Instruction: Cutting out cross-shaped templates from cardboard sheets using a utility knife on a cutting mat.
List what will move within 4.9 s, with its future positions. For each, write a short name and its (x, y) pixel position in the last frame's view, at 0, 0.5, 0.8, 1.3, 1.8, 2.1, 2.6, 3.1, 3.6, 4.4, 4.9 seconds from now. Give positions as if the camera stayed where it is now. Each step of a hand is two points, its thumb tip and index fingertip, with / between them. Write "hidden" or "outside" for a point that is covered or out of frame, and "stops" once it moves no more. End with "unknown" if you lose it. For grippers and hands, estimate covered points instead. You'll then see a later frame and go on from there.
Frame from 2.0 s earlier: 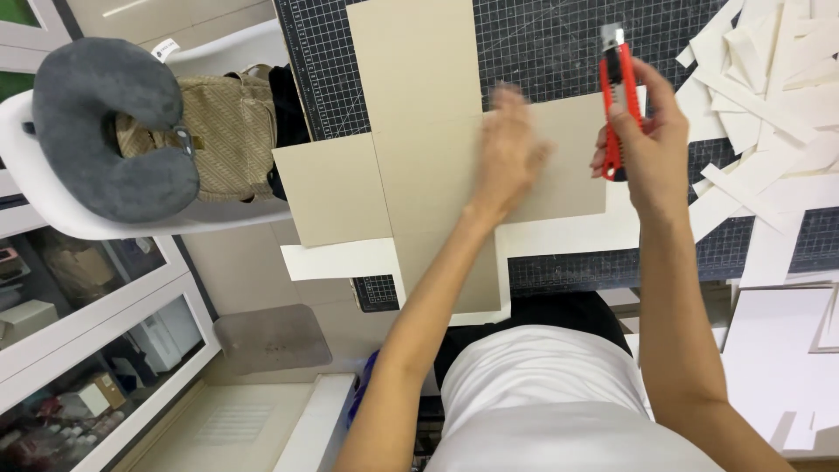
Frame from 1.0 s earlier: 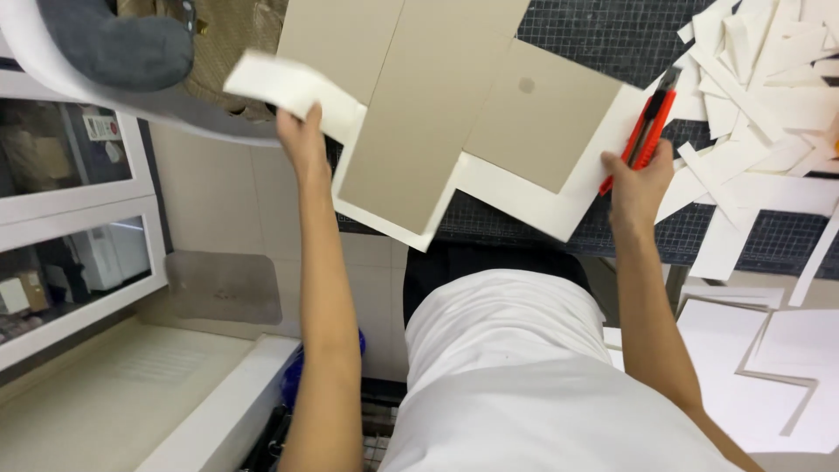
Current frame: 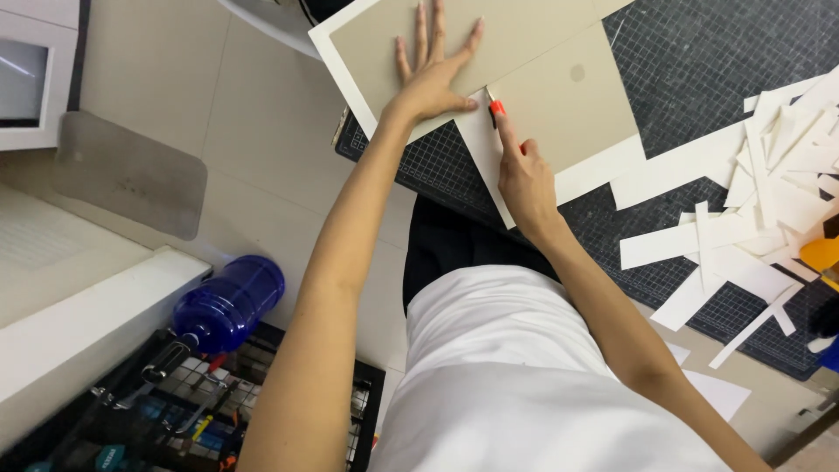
red utility knife: (497, 111) (496, 109) (504, 122) (563, 241) (635, 162) (717, 72) (593, 105) (592, 120) (594, 238) (759, 90) outside
cross-shaped cardboard template: (505, 33) (505, 33) (505, 33) (505, 33) outside outside outside outside outside outside outside
L-shaped white paper offcut: hidden hidden hidden (499, 158) (545, 153) (652, 94) (702, 90) (702, 90) (702, 90) (673, 182) (644, 190)
short white paper strip: hidden hidden hidden (592, 178) (661, 139) (773, 49) (753, 55) hidden hidden (736, 10) (761, 79)
left hand: (479, 110)/(482, 21) (479, 112)/(480, 26) (476, 109)/(478, 34) (482, 105)/(480, 31) (365, 52)/(322, 15) (451, 165)/(432, 117) (533, 165)/(563, 80) (540, 162)/(567, 72) (544, 171)/(567, 72) (614, 106)/(626, 41) (683, 47)/outside
right hand: (514, 155)/(502, 115) (521, 150)/(498, 107) (530, 155)/(505, 122) (584, 271)/(568, 236) (634, 181)/(635, 145) (678, 109)/(706, 73) (584, 130)/(599, 91) (589, 156)/(598, 113) (597, 253)/(595, 212) (736, 110)/(789, 64) outside

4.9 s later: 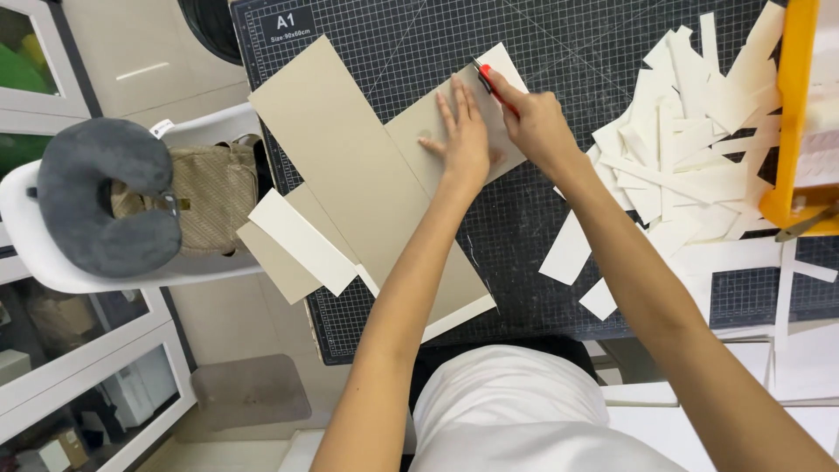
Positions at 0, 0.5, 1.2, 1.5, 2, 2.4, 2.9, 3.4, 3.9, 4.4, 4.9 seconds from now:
red utility knife: (489, 81) (534, 158) (622, 160) (546, 178) (572, 151) (561, 84) (499, 174) (442, 149) (451, 175) (512, 264) (605, 230)
cross-shaped cardboard template: (374, 184) (374, 184) (374, 184) (380, 182) (415, 182) (407, 203) (336, 234) (332, 236) (332, 236) (332, 236) (331, 250)
narrow white paper strip: hidden hidden hidden hidden hidden hidden (448, 154) (448, 154) (448, 154) (474, 188) (571, 133)
thin white paper strip: hidden hidden hidden hidden hidden hidden hidden hidden hidden (440, 247) (434, 267)
left hand: (501, 156)/(464, 88) (507, 156)/(461, 84) (460, 146)/(437, 85) (469, 100)/(442, 88) (508, 85)/(515, 78) (423, 38)/(418, 33) (313, 136)/(270, 114) (439, 195)/(412, 126) (459, 201)/(412, 126) (469, 203)/(412, 125) (369, 264)/(323, 252)
right hand: (505, 101)/(486, 69) (552, 182)/(532, 146) (603, 173)/(625, 152) (537, 173)/(531, 171) (518, 172)/(551, 161) (512, 102)/(548, 74) (500, 190)/(502, 154) (463, 174)/(442, 141) (470, 197)/(451, 168) (521, 277)/(502, 242) (600, 245)/(610, 217)

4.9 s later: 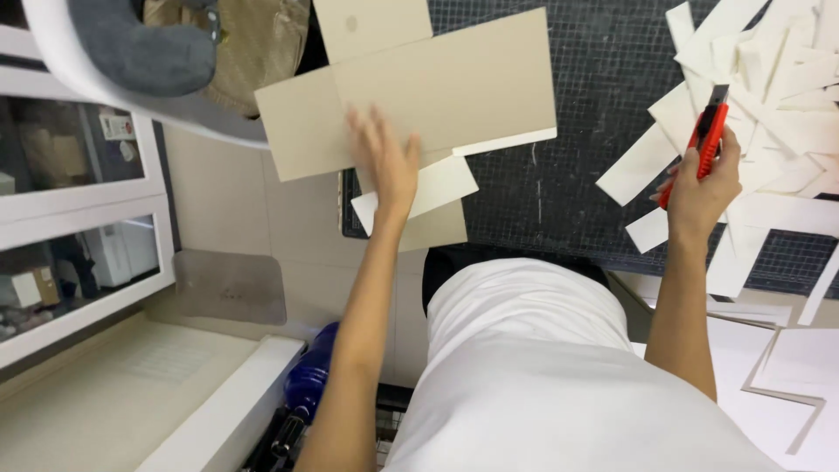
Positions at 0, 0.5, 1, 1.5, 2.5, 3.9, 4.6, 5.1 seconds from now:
red utility knife: (704, 138) (469, 196) (670, 203) (513, 186) (473, 169) (725, 222) (644, 223) (537, 333)
cross-shaped cardboard template: (393, 105) (389, 111) (373, 108) (459, 73) (456, 93) (459, 43) (504, 154) (450, 260)
wide white paper strip: (426, 187) (422, 214) (613, 191) (639, 195) (639, 195) hidden hidden hidden
thin white paper strip: (505, 142) (498, 148) (477, 164) (476, 174) (667, 188) stops
left hand: (423, 137)/(384, 104) (480, 242)/(465, 231) (369, 238)/(363, 244) (346, 154)/(320, 146) (444, 141)/(429, 95) (361, 131)/(329, 119) (371, 220)/(349, 196) (332, 302)/(321, 272)
right hand: (692, 153)/(715, 124) (500, 220)/(475, 198) (670, 221)/(676, 185) (526, 200)/(510, 173) (505, 191)/(470, 165) (709, 234)/(719, 199) (592, 232)/(624, 211) (505, 331)/(522, 327)

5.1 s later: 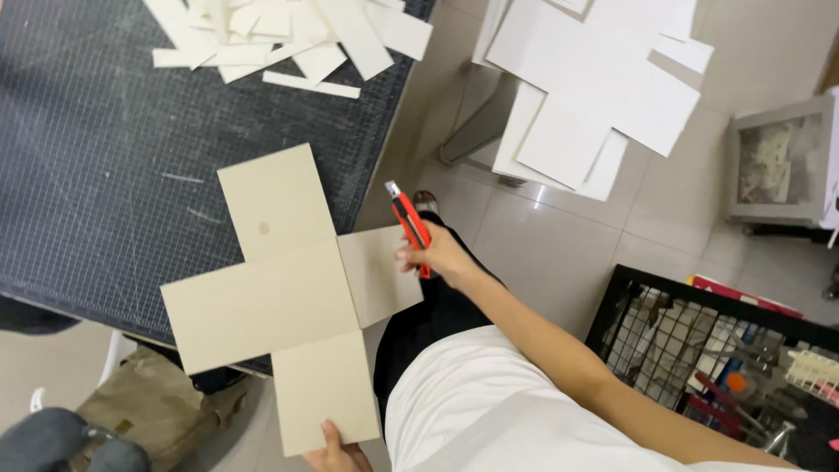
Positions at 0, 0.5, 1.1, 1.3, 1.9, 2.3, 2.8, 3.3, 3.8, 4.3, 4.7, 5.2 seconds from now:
red utility knife: (410, 227) (476, 209) (793, 62) (757, 102) (722, 110) (628, 137) (719, 110) (719, 111) (664, 127) (623, 170) (562, 206) (474, 153)
cross-shaped cardboard template: (304, 295) (293, 272) outside (610, 43) (589, 73) (589, 70) (637, 60) (637, 58) (599, 66) (588, 62) stops
cardboard cross on white backing sheet: (662, 33) (662, 33) (662, 33) (662, 33) (662, 33) (681, 4) (565, 132) (573, 127) (533, 150) (526, 315) (449, 424) outside
left hand: (325, 420)/(300, 420) (379, 440)/(347, 421) (580, 150)/(548, 116) (575, 140)/(564, 142) (543, 159)/(521, 154) (554, 150)/(543, 151) (554, 141)/(543, 138) (589, 109)/(571, 111) (512, 216)/(492, 219) (511, 333)/(499, 339) outside outside
right hand: (397, 258)/(405, 240) (468, 214)/(469, 233) (809, 42)/(786, 63) (769, 85)/(741, 104) (679, 118)/(697, 123) (607, 145)/(612, 145) (681, 130)/(697, 126) (682, 125)/(698, 124) (628, 136)/(645, 135) (594, 182)/(607, 178) (540, 219)/(545, 215) (454, 181)/(458, 174)

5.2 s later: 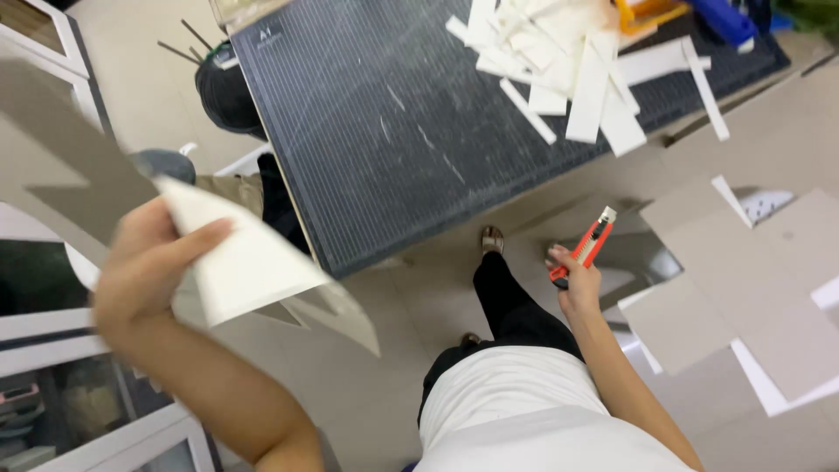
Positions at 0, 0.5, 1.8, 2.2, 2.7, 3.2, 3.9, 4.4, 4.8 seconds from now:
red utility knife: (586, 245) (630, 119) (389, 101) (402, 109) (483, 136) (481, 139) (511, 146) (392, 144) (392, 154)
cardboard cross on white backing sheet: (170, 229) (352, 120) (336, 133) (336, 133) (336, 133) (336, 133) (336, 133) (356, 112) (351, 117)
left hand: (227, 228)/(219, 213) (439, 93)/(433, 89) (436, 156)/(379, 119) (440, 146)/(377, 118) (441, 144)/(376, 117) (426, 180)/(375, 166) (428, 182)/(379, 168) (414, 167)/(356, 150) (418, 172)/(355, 145)
right hand: (554, 250)/(560, 250) (590, 137)/(602, 138) (407, 110)/(387, 98) (428, 114)/(399, 103) (502, 139)/(476, 129) (507, 149)/(479, 135) (533, 151)/(503, 146) (414, 153)/(391, 139) (413, 166)/(383, 149)

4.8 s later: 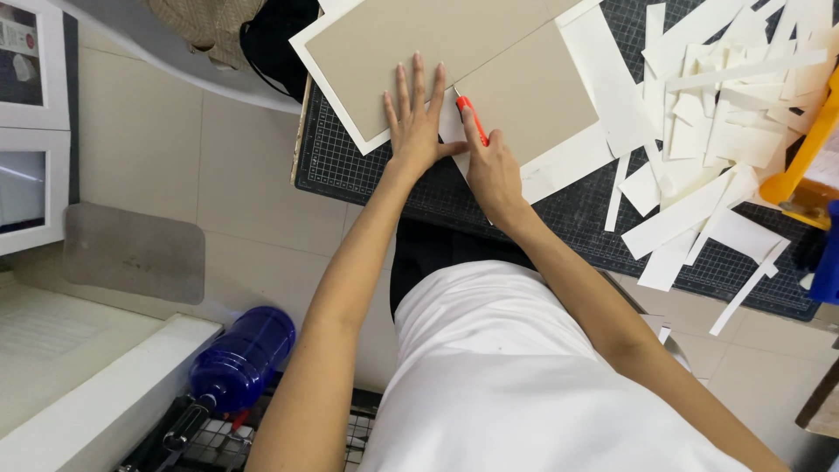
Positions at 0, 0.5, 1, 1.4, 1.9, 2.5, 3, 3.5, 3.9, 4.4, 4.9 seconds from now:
red utility knife: (469, 118) (475, 124) (534, 222) (571, 174) (574, 155) (586, 109) (562, 113) (572, 162) (614, 217) (656, 172) (545, 152)
cardboard cross on white backing sheet: (465, 26) (465, 26) (465, 26) (480, 24) (468, 16) (481, 41) (495, 52) (495, 52) (495, 52) (517, 32) (486, 26)
slim white paper offcut: hidden hidden hidden hidden hidden (579, 141) (585, 109) (585, 109) (585, 109) (684, 113) (678, 119)
left hand: (475, 150)/(439, 66) (472, 148)/(438, 64) (475, 148)/(440, 64) (371, 82)/(311, 64) (319, 80)/(293, 64) (461, 225)/(454, 216) (530, 190)/(534, 117) (538, 193)/(532, 109) (534, 198)/(533, 121) (483, 232)/(504, 202) (469, 149)/(470, 134)
right hand: (479, 149)/(466, 107) (510, 165)/(475, 122) (559, 258)/(537, 219) (576, 196)/(573, 160) (587, 188)/(578, 152) (573, 134)/(593, 92) (563, 143)/(564, 108) (582, 191)/(577, 153) (615, 234)/(602, 197) (648, 176)/(652, 166) (551, 155)/(536, 152)

